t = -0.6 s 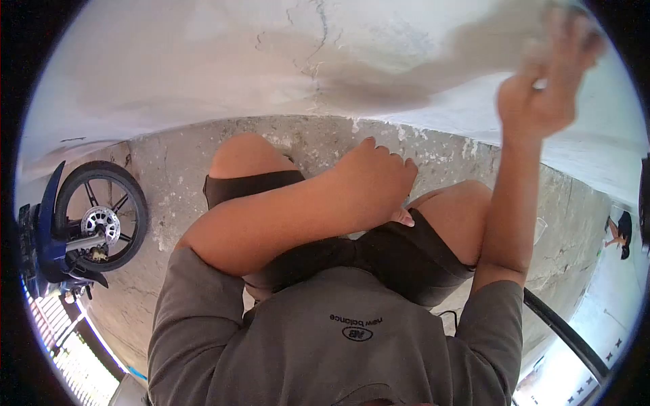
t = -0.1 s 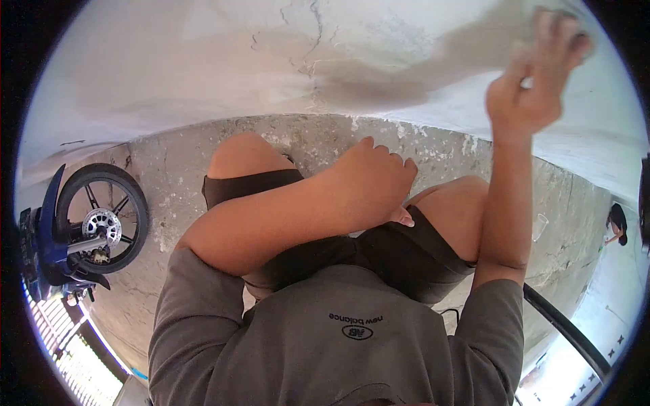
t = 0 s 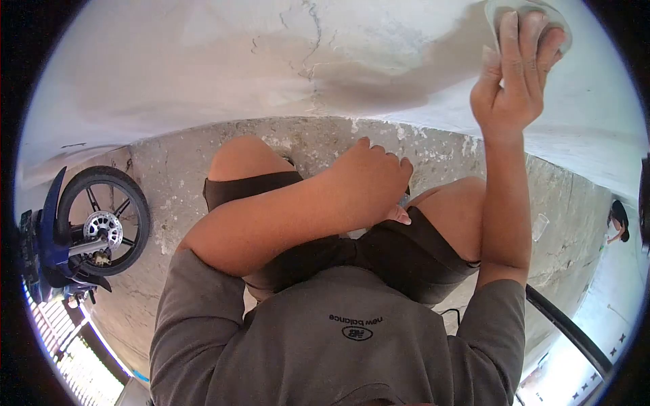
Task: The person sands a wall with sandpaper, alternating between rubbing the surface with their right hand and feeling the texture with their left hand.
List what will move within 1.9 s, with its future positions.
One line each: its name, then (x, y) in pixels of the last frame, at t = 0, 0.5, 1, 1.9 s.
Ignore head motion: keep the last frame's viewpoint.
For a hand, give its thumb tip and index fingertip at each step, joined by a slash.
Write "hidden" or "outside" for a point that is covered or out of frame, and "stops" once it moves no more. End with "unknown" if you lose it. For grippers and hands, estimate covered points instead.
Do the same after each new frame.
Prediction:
pale gray sandpaper piece: (528, 26) (575, 31) (485, 17) (461, 11)
right hand: (504, 46)/(510, 13) (538, 37)/(545, 5) (457, 43)/(457, 5) (451, 37)/(433, 3)

